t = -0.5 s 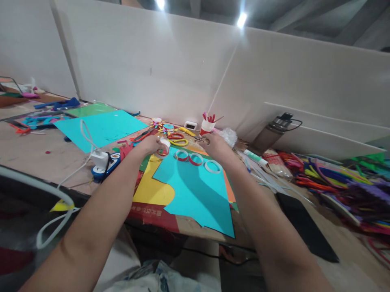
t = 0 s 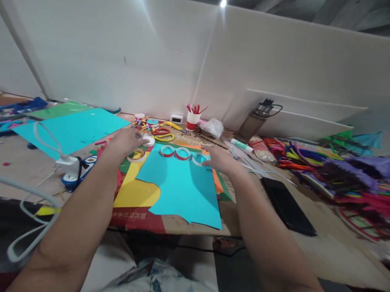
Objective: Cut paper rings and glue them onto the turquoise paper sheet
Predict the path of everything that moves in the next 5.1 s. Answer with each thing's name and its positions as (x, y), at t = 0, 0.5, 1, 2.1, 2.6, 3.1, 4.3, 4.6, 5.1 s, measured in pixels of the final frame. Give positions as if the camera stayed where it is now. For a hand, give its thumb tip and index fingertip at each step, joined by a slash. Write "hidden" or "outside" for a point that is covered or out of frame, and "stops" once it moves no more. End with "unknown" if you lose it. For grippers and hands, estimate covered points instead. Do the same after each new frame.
left hand: (151, 141)/(143, 141) (171, 157)/(174, 139) (166, 154)/(167, 138) (156, 154)/(157, 141) (169, 156)/(171, 139) (170, 153)/(172, 149) (158, 145)/(159, 142) (169, 152)/(169, 146) (160, 144)/(160, 140)
right hand: (202, 163)/(201, 147) (194, 160)/(194, 145) (185, 160)/(183, 158) (196, 162)/(198, 150) (196, 164)/(196, 150) (197, 160)/(198, 150) (197, 155)/(198, 145) (198, 161)/(199, 150) (198, 165)/(198, 154)

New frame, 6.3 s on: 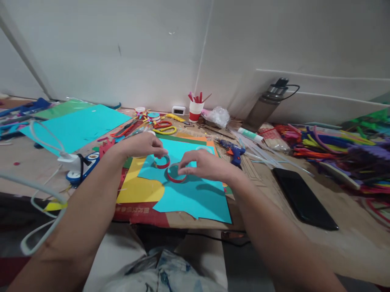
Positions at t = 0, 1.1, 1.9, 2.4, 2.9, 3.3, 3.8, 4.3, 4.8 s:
red and white paper ring: (177, 173) (177, 172) (178, 178) (178, 178) (176, 178) (187, 147) (184, 151) stops
coiled red and white paper rings: hidden (139, 150) (145, 147) (151, 141) (151, 144) (152, 144) (159, 143) (166, 143) (171, 137)
left hand: (167, 151)/(161, 157) (142, 149)/(138, 146) (148, 142)/(144, 140) (152, 134)/(148, 134) (151, 138)/(148, 140) (152, 137)/(149, 140) (163, 132)/(159, 135) (169, 132)/(169, 139) (165, 128)/(167, 132)
right hand: (179, 173)/(178, 173) (185, 180)/(183, 182) (176, 171)/(175, 169) (171, 163)/(169, 163) (181, 185)/(178, 179) (189, 154)/(188, 155) (176, 142)/(176, 138) (173, 134)/(175, 137) (179, 132)/(178, 135)

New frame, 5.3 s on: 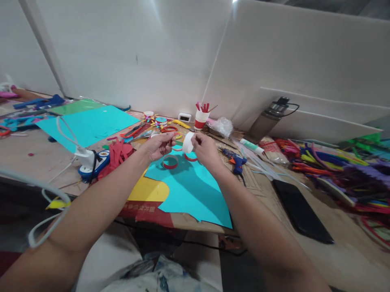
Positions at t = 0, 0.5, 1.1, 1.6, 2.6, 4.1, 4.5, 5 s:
red and white paper ring: (169, 162) (169, 162) (169, 162) (169, 162) (169, 162) (169, 162) (169, 162) (173, 152)
red and white paper ring: (191, 157) (191, 155) (198, 173) (196, 172) (194, 172) (181, 160) (183, 175) (183, 175)
coiled red and white paper rings: (175, 143) (170, 136) (170, 136) (170, 136) (163, 131) stops
white paper ring: (188, 144) (180, 174) (180, 174) (184, 163) (187, 157) stops
left hand: (173, 134)/(177, 134) (165, 129)/(166, 129) (166, 130)/(166, 131) (166, 130)/(165, 131) (159, 124)/(159, 126) (155, 121)/(155, 125) (157, 123)/(156, 126) (158, 125)/(156, 127)
right hand: (193, 139)/(189, 143) (192, 157)/(192, 155) (193, 178)/(194, 168) (182, 169)/(184, 149) (199, 179)/(198, 180) (185, 163)/(185, 167) (174, 164)/(173, 155) (171, 158)/(172, 145)

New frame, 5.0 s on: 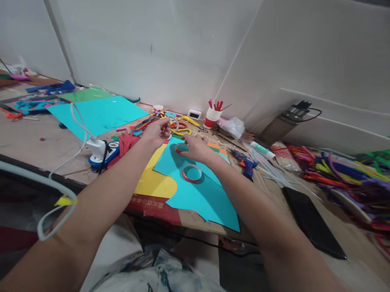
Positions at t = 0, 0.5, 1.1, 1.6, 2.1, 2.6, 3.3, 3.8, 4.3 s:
red and white paper ring: (182, 148) (184, 149) (184, 149) (185, 149) (193, 132) (180, 134) (170, 113) (180, 125) (180, 125)
red and white paper ring: (192, 173) (192, 173) (192, 173) (192, 173) (192, 173) (192, 173) (192, 173) (195, 162) (198, 153)
coiled red and white paper rings: (172, 126) (181, 127) (176, 126) (177, 125) (179, 129) (182, 131) (170, 110) (180, 124) (181, 123)
white paper ring: (202, 155) (202, 155) (202, 155) (202, 155) (202, 155) (202, 155) (170, 160) stops
left hand: (170, 119)/(168, 121) (178, 117)/(179, 123) (171, 117)/(171, 123) (175, 119)/(173, 125) (175, 122)/(174, 125) (186, 128)/(184, 129) (166, 104)/(166, 110) (178, 117)/(177, 121) (178, 119)/(178, 121)
right hand: (179, 154)/(181, 141) (185, 130)/(183, 129) (204, 133)/(202, 133) (193, 149)/(190, 146) (193, 139)/(192, 139) (194, 140)/(193, 138) (175, 162)/(174, 155) (193, 167)/(192, 153) (198, 151)/(200, 139)

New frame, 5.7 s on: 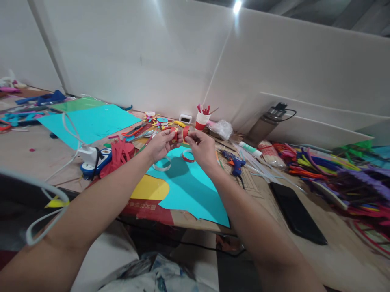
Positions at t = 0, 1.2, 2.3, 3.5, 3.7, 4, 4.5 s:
red and white paper ring: (175, 134) (187, 141) (177, 147) (174, 150) stops
coiled red and white paper rings: (188, 135) (197, 136) (206, 134) (183, 134) (182, 134) (181, 133) (158, 117)
left hand: (178, 131)/(180, 132) (187, 139)/(183, 141) (180, 138)/(178, 143) (187, 136)/(186, 133) (185, 134)/(182, 132) (182, 130)/(181, 131) (157, 111)/(160, 114)
right hand: (187, 138)/(185, 138) (196, 140)/(194, 130) (206, 136)/(206, 137) (192, 139)/(184, 137) (190, 139)/(183, 136) (189, 139)/(183, 139) (185, 145)/(182, 141)

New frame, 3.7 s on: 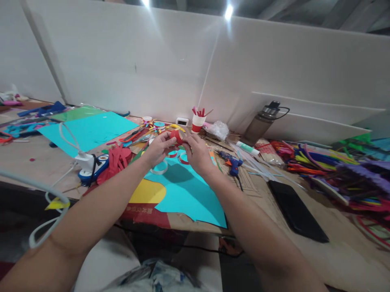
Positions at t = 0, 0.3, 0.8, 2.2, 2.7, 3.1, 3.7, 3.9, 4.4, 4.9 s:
coiled red and white paper rings: (176, 137) (176, 137) (153, 123) (157, 134) (156, 134) (160, 136) (159, 138) (158, 137) (169, 142) (185, 153)
white paper ring: (159, 167) (159, 167) (159, 167) (159, 167) (159, 167) (159, 167) (158, 168) (175, 166) (205, 178) (204, 178)
left hand: (179, 138)/(176, 136) (176, 134)/(176, 134) (152, 116)/(155, 119) (157, 123)/(157, 128) (158, 124)/(158, 129) (163, 127)/(161, 132) (162, 129)/(163, 133) (163, 129)/(163, 134) (173, 139)/(175, 142) (185, 149)/(189, 152)
right hand: (185, 142)/(178, 140) (183, 142)/(179, 142) (181, 148)/(178, 144) (206, 169)/(205, 154) (204, 166)/(202, 153) (199, 153)/(201, 144) (166, 172)/(163, 174) (181, 172)/(179, 174) (210, 183)/(204, 178) (180, 160)/(181, 137)

